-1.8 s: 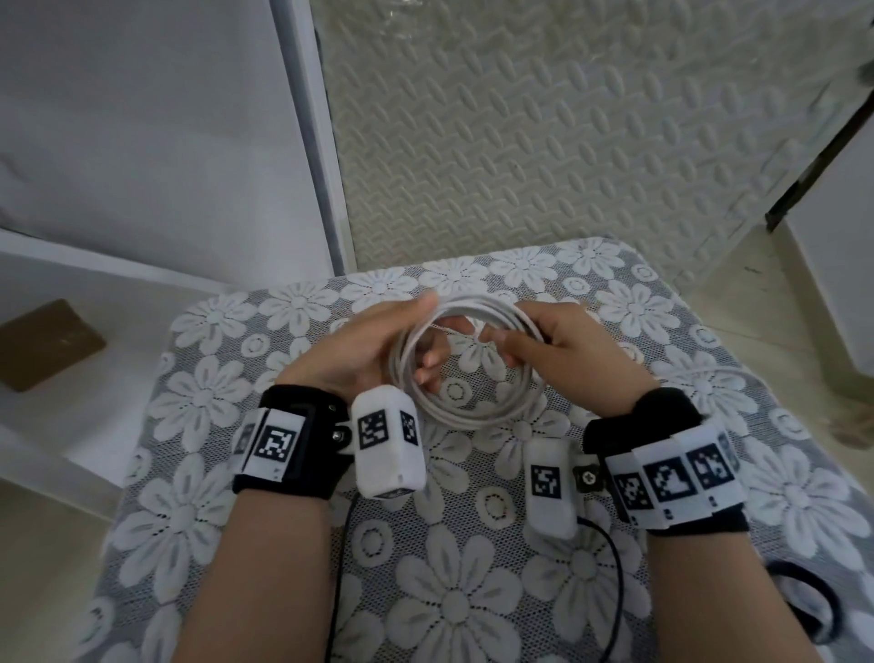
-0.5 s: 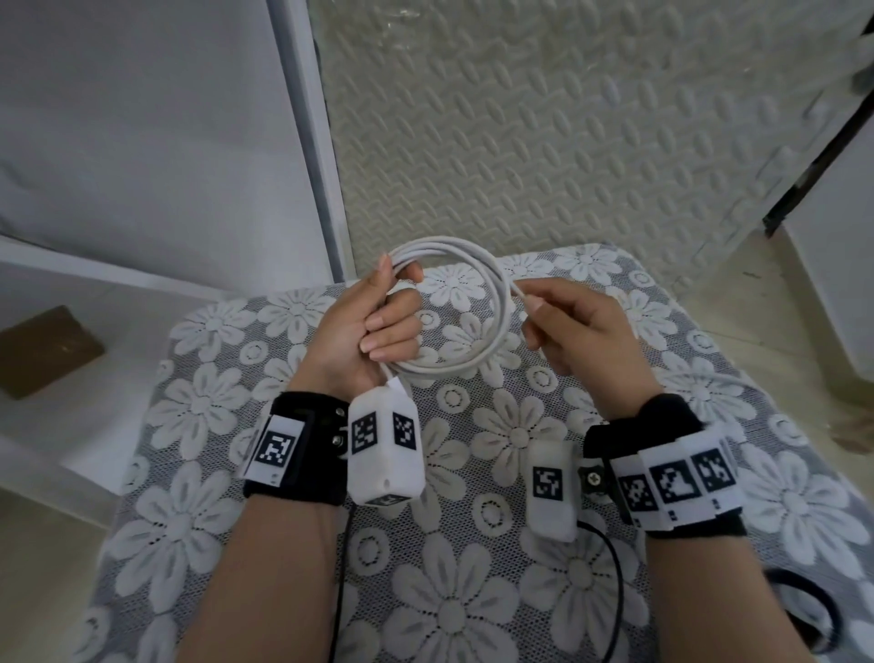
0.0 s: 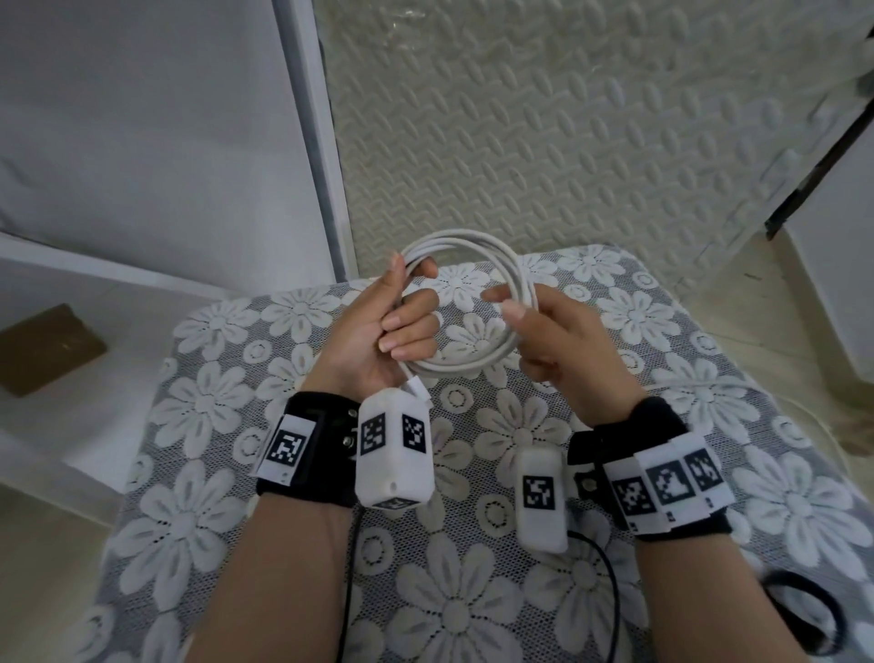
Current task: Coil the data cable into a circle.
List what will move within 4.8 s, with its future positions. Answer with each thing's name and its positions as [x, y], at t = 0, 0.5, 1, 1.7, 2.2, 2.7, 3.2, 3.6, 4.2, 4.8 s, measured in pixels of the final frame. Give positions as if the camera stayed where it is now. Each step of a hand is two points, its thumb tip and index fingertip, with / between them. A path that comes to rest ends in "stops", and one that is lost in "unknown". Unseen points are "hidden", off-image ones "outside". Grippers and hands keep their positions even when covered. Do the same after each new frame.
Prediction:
white data cable: [462, 301] [459, 339] [459, 346] [444, 294] [438, 279] [480, 283] [467, 342] [471, 374] [468, 353] [427, 303]
left hand: [401, 253]/[437, 273] [433, 301]/[443, 312] [429, 270]/[428, 312] [389, 245]/[394, 283] [375, 242]/[387, 278] [421, 253]/[433, 290] [420, 272]/[443, 321] [440, 269]/[458, 344] [433, 274]/[431, 317] [384, 249]/[389, 283]
right hand: [494, 309]/[483, 308] [498, 320]/[505, 353] [493, 316]/[489, 337] [538, 290]/[517, 282] [517, 370]/[498, 280] [501, 308]/[502, 328] [509, 339]/[518, 354] [506, 356]/[516, 362] [483, 334]/[493, 328] [531, 293]/[525, 321]

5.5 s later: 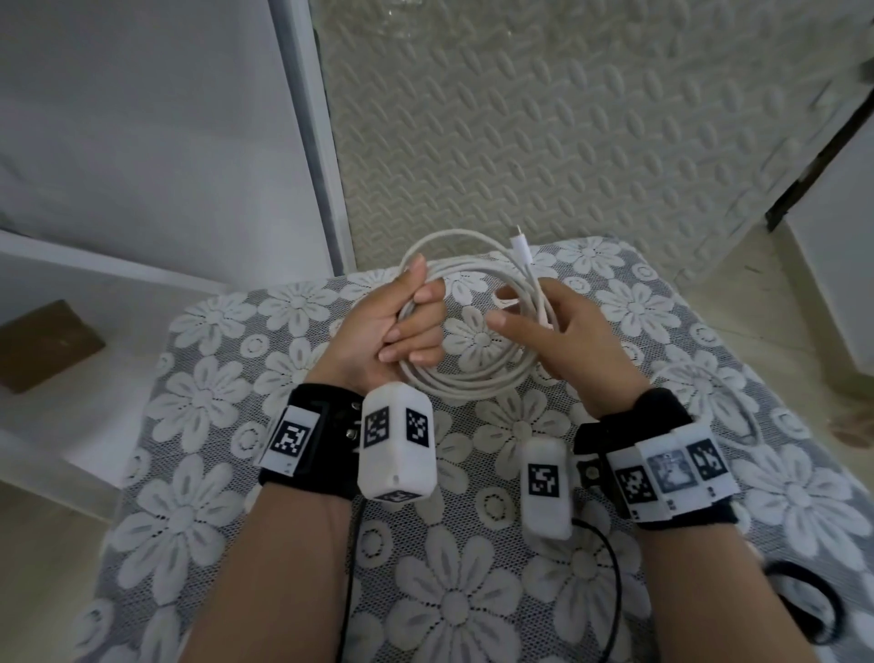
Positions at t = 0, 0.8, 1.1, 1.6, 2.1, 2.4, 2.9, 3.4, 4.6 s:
white data cable: [471, 321] [465, 308] [459, 345] [471, 371] [447, 325] [449, 325] [454, 300] [472, 341] [410, 292]
left hand: [423, 257]/[426, 300] [412, 249]/[414, 288] [401, 244]/[441, 318] [474, 329]/[468, 343] [434, 271]/[432, 291] [435, 270]/[434, 290] [420, 254]/[424, 271] [451, 305]/[432, 313] [349, 233]/[358, 276]
right hand: [487, 310]/[495, 295] [510, 305]/[498, 331] [501, 313]/[492, 328] [494, 327]/[487, 338] [533, 272]/[525, 292] [552, 259]/[543, 288] [482, 319]/[481, 299] [506, 307]/[506, 335] [519, 312]/[529, 354]

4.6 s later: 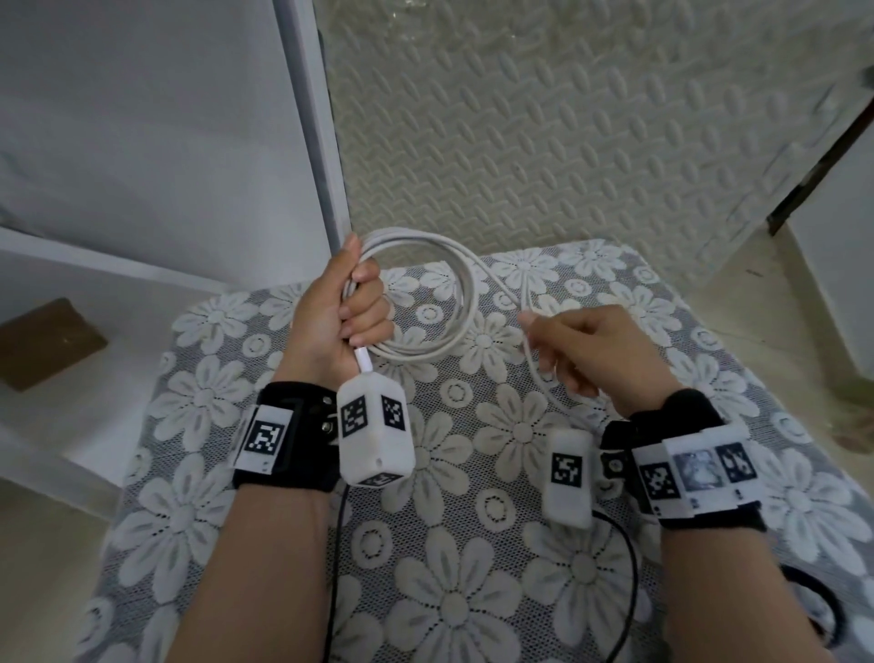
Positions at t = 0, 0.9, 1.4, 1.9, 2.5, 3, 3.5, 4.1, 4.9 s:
white data cable: [412, 294] [417, 308] [428, 310] [447, 306] [480, 302] [473, 354] [465, 318] [472, 336] [419, 273]
left hand: [352, 234]/[361, 277] [362, 241]/[365, 286] [376, 242]/[377, 286] [390, 240]/[393, 283] [418, 252]/[435, 289] [445, 262]/[480, 322] [438, 256]/[446, 291] [449, 263]/[445, 305] [354, 232]/[369, 270]
right hand: [520, 315]/[530, 357] [595, 266]/[603, 229] [498, 314]/[490, 274] [500, 305]/[489, 289] [539, 278]/[518, 294] [518, 300]/[501, 331] [536, 277]/[495, 304] [528, 278]/[499, 316] [574, 264]/[544, 266]

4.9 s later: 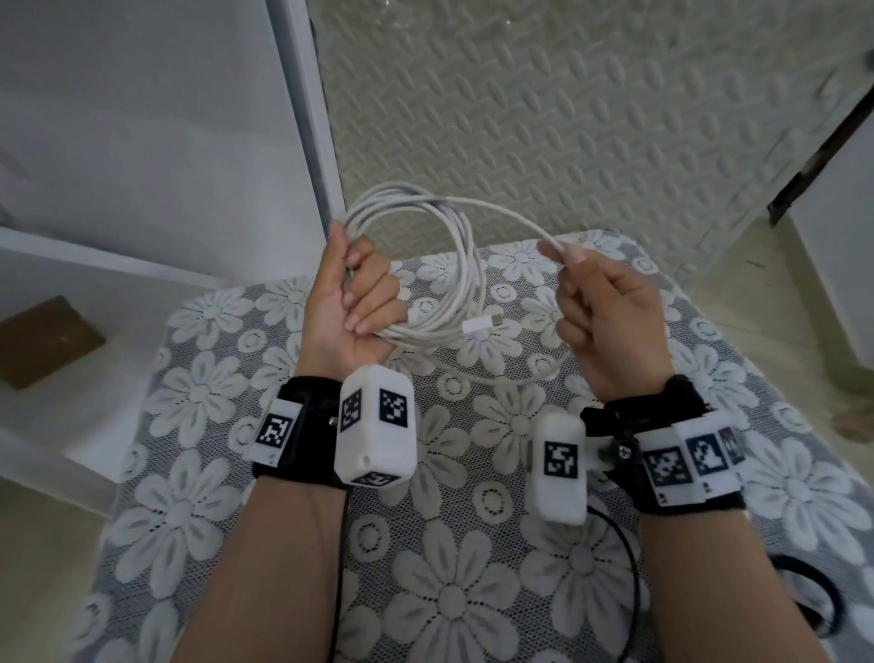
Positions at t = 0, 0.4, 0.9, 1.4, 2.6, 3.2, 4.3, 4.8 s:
white data cable: [414, 265] [433, 269] [456, 266] [472, 295] [441, 307] [451, 275] [465, 370] [462, 337]
left hand: [347, 225]/[363, 262] [364, 225]/[380, 267] [390, 226]/[409, 268] [432, 265]/[420, 291] [393, 238]/[395, 278] [379, 228]/[398, 265] [410, 235]/[475, 329] [450, 274]/[443, 298]
right hand: [571, 254]/[540, 257] [513, 300]/[487, 285] [475, 301]/[475, 293] [512, 275]/[513, 330] [520, 270]/[501, 288] [485, 289]/[476, 286] [504, 323]/[481, 320] [506, 289]/[496, 283]

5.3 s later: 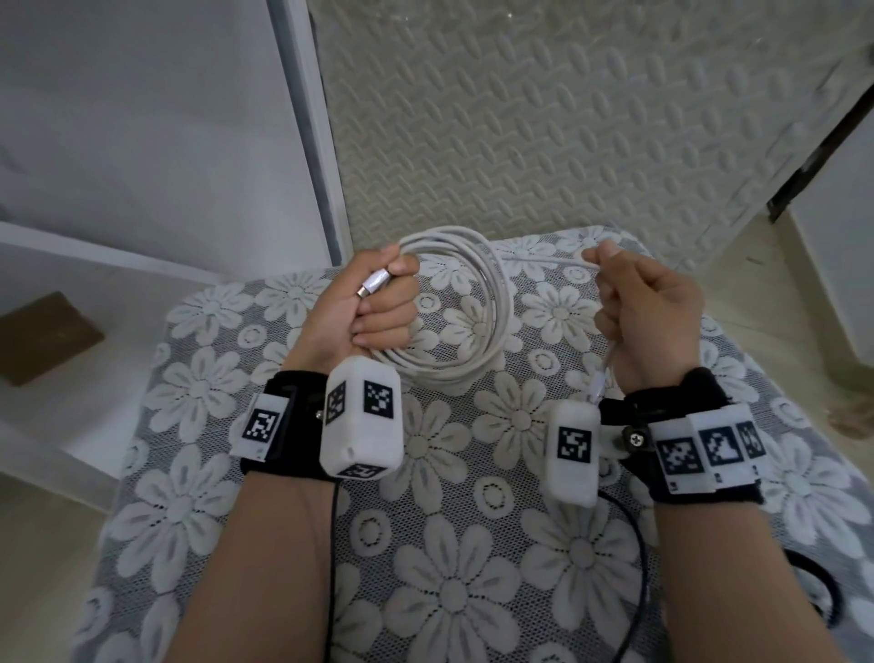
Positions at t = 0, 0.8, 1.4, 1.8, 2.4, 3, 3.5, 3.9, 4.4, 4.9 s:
white data cable: [444, 305] [436, 287] [451, 282] [448, 270] [469, 282] [465, 339] [451, 282] [439, 275] [459, 267] [473, 264]
left hand: [412, 245]/[404, 271] [391, 233]/[390, 257] [405, 229]/[409, 255] [400, 224]/[407, 249] [417, 260]/[419, 280] [448, 269]/[442, 304] [396, 227]/[397, 267] [379, 225]/[384, 263] [394, 228]/[402, 266] [406, 229]/[421, 268]
right hand: [605, 244]/[585, 254] [551, 269]/[529, 275] [561, 254]/[563, 294] [546, 246]/[537, 295] [525, 277]/[525, 261] [506, 293]/[484, 286] [528, 279]/[506, 282] [547, 271]/[534, 286] [529, 268]/[503, 269] [536, 260]/[515, 267]

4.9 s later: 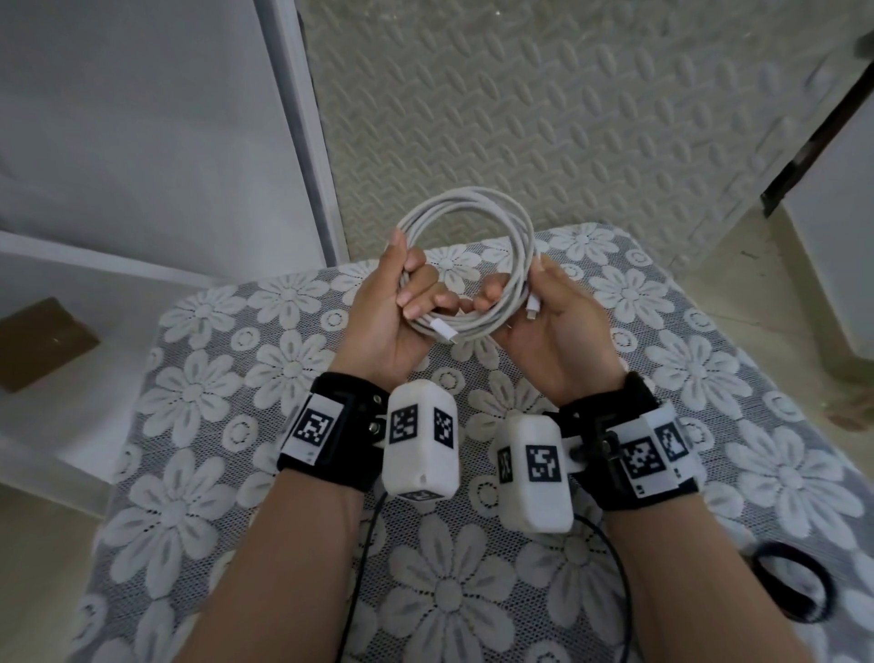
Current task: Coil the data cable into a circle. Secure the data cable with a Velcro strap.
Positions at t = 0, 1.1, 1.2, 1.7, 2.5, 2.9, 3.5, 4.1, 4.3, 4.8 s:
white data cable: [464, 264] [467, 329] [469, 318] [463, 319] [654, 401] [742, 505] [632, 417] [492, 350] [483, 346] [479, 344]
black Velcro strap: [793, 582] [793, 582] [793, 582] [793, 582] [793, 582] [793, 582] [738, 434] [537, 326] [553, 295] [545, 321]
left hand: [397, 230]/[412, 268] [450, 257]/[448, 290] [442, 255]/[443, 288] [429, 251]/[425, 289] [613, 299]/[615, 354] [723, 388]/[721, 445] [615, 318]/[610, 364] [463, 286]/[457, 321] [458, 281]/[451, 318] [457, 275]/[458, 310]
right hand: [527, 258]/[507, 266] [502, 268]/[509, 304] [508, 265]/[513, 299] [500, 272]/[489, 300] [765, 296]/[705, 336] [820, 523]/[834, 554] [726, 407]/[703, 419] [552, 308]/[558, 333] [557, 280]/[559, 324] [545, 271]/[487, 314]

